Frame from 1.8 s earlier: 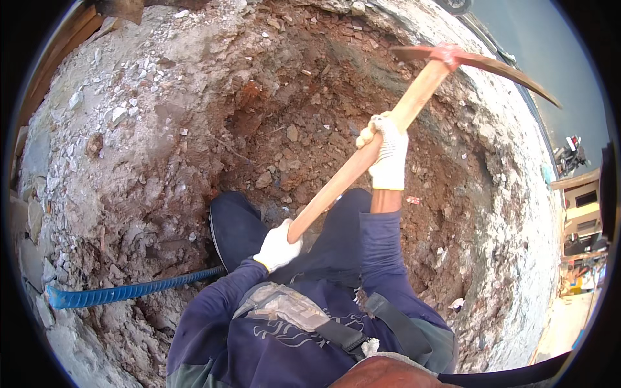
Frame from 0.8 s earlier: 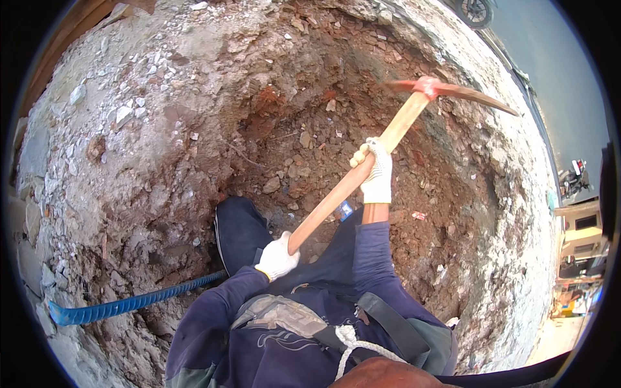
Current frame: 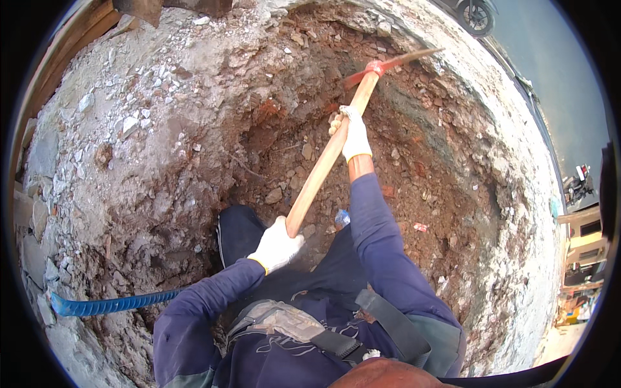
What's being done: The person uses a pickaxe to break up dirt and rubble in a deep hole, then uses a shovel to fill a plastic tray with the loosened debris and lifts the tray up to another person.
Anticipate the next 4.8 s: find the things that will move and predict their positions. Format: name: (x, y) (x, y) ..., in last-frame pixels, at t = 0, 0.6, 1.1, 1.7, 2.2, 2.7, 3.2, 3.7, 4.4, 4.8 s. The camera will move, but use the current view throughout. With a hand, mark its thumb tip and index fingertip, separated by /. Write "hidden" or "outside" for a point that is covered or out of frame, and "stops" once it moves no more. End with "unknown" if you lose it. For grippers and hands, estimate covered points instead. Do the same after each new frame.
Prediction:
red-headed pickaxe with wooden handle: (351, 116) (409, 177) (386, 131) (389, 172) (472, 174) (327, 166) (495, 202) (326, 151) (369, 195) (374, 175)
left hand: (301, 236)/(287, 227) (303, 253)/(301, 243) (292, 223)/(289, 215) (302, 268)/(297, 258) (337, 210)/(334, 195) (276, 286)/(270, 277) (355, 210)/(355, 195) (298, 251)/(289, 247) (277, 289)/(271, 279) (300, 255)/(294, 249)
right hand: (345, 107)/(343, 111) (403, 173)/(398, 169) (375, 120)/(372, 118) (372, 173)/(373, 173) (490, 180)/(484, 141) (313, 168)/(310, 171) (529, 202)/(526, 177) (319, 151)/(317, 154) (355, 197)/(353, 198) (366, 166)/(366, 166)

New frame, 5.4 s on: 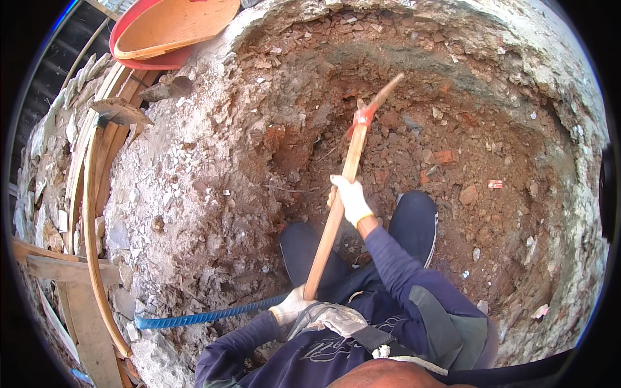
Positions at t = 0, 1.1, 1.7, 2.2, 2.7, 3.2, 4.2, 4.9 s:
red-headed pickaxe with wooden handle: (348, 173) (348, 136) (466, 157) (360, 121) (466, 142) (355, 138) (363, 129) (412, 120)
left hand: (322, 304)/(317, 293) (344, 247)/(336, 242) (376, 233)/(371, 225) (358, 244)/(351, 239) (382, 222)/(377, 213) (369, 252)/(365, 252) (361, 239)/(357, 237) (369, 223)/(365, 218)
right hand: (333, 177)/(336, 183) (340, 142)/(342, 146) (445, 148)/(438, 142) (349, 124)/(351, 127) (430, 138)/(433, 126) (344, 142)/(348, 146) (349, 131)/(353, 134) (376, 126)/(381, 119)

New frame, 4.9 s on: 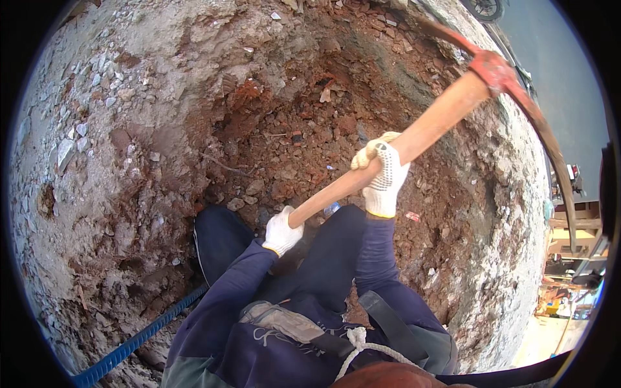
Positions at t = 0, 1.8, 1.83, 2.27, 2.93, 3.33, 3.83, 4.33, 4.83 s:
red-headed pickaxe with wooden handle: (403, 148) (378, 151) (353, 141) (367, 165) (329, 147) (373, 167) (360, 103) (350, 150) (342, 108)
left hand: (300, 221)/(295, 214) (293, 221)/(288, 217) (290, 228)/(285, 225) (296, 250)/(290, 242) (290, 254)/(280, 251) (298, 254)/(290, 247) (293, 224)/(285, 219) (293, 263)/(285, 256) (274, 227)/(263, 219)
right hand: (383, 145)/(385, 137) (361, 143)/(359, 142) (343, 142)/(341, 142) (349, 168)/(349, 168) (321, 147)/(318, 152) (366, 173)/(366, 172) (351, 106)/(350, 110) (332, 156)/(334, 157) (332, 105)/(330, 109)

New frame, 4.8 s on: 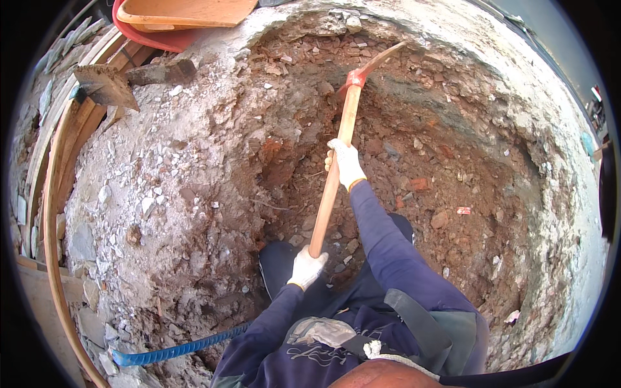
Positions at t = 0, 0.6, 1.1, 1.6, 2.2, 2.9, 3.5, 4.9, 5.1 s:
red-headed pickaxe with wooden handle: (343, 140) (378, 195) (346, 156) (327, 167) (325, 171) (323, 173) (367, 154) (387, 160) (390, 158)
left hand: (322, 255)/(313, 251) (338, 295)/(329, 290) (334, 270)/(326, 270) (315, 274)/(311, 273) (319, 278)/(315, 276) (340, 284)/(335, 279) (435, 240)/(429, 244) (467, 212)/(454, 211) (470, 213)/(456, 212)
right hand: (333, 142)/(334, 145) (369, 196)/(368, 199) (334, 157)/(334, 163) (356, 237)/(356, 245) (454, 243)/(454, 245) (372, 160)/(370, 158) (341, 136)/(342, 140) (380, 164)/(380, 160) (382, 162)/(382, 159)

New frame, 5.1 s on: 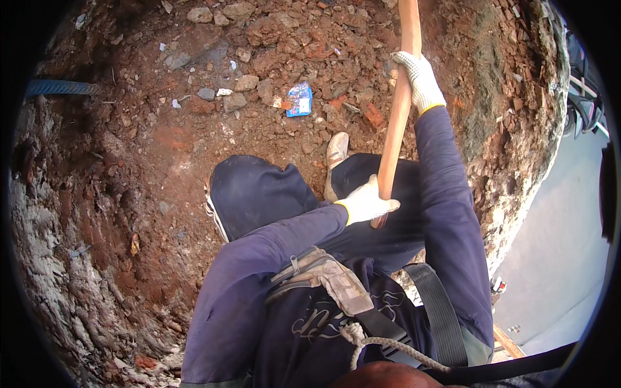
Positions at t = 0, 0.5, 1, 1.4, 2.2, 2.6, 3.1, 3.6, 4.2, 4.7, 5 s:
red-headed pickaxe with wooden handle: (408, 63) (403, 57) (398, 48) (389, 37) (389, 29) (387, 22) (393, 31) (390, 27) (375, 19) (394, 36) (395, 31)
left hand: (398, 205)/(380, 184) (391, 203)/(376, 185) (385, 189)/(360, 189) (373, 185)/(352, 166) (369, 196)/(343, 192) (358, 186)/(340, 185) (363, 181)/(336, 173) (363, 186)/(332, 179) (366, 191)/(333, 182) (369, 197)/(335, 186) (373, 198)/(336, 190)
right hand: (396, 54)/(396, 54) (388, 51)/(390, 51) (381, 46)/(384, 46) (370, 24)/(367, 26) (365, 16)/(359, 21) (370, 6)/(361, 8) (373, 9)/(369, 19) (367, 8)/(366, 9) (348, 11)/outside (375, 27)/(377, 20) (375, 25)/(381, 22)

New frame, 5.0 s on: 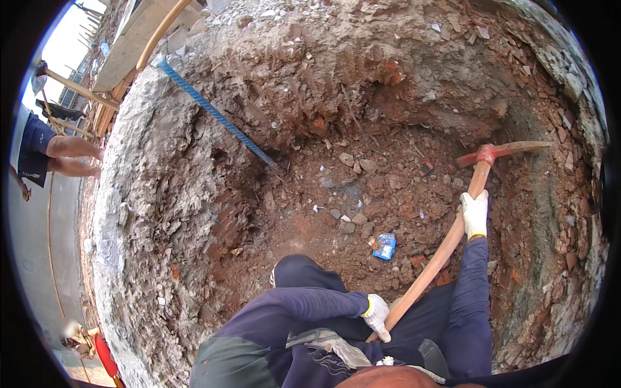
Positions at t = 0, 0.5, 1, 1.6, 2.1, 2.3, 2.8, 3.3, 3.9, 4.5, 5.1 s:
red-headed pickaxe with wooden handle: (472, 199) (465, 197) (457, 196) (464, 210) hidden hidden (566, 256) (531, 181) hidden (564, 262) (512, 200)
left hand: (388, 342)/(371, 322) (385, 332)/(364, 321) (387, 303)/(385, 286) (385, 315)/(381, 305) (442, 345)/(448, 317) (447, 340)/(449, 313) (431, 348)/(437, 325) (442, 319)/(439, 303) (473, 340)/(479, 311) (431, 343)/(437, 315) (433, 328)/(430, 308)
right hand: (463, 194)/(472, 192) (454, 186)/(469, 186) (450, 186)/(461, 184) (454, 201)/(460, 201) unknown

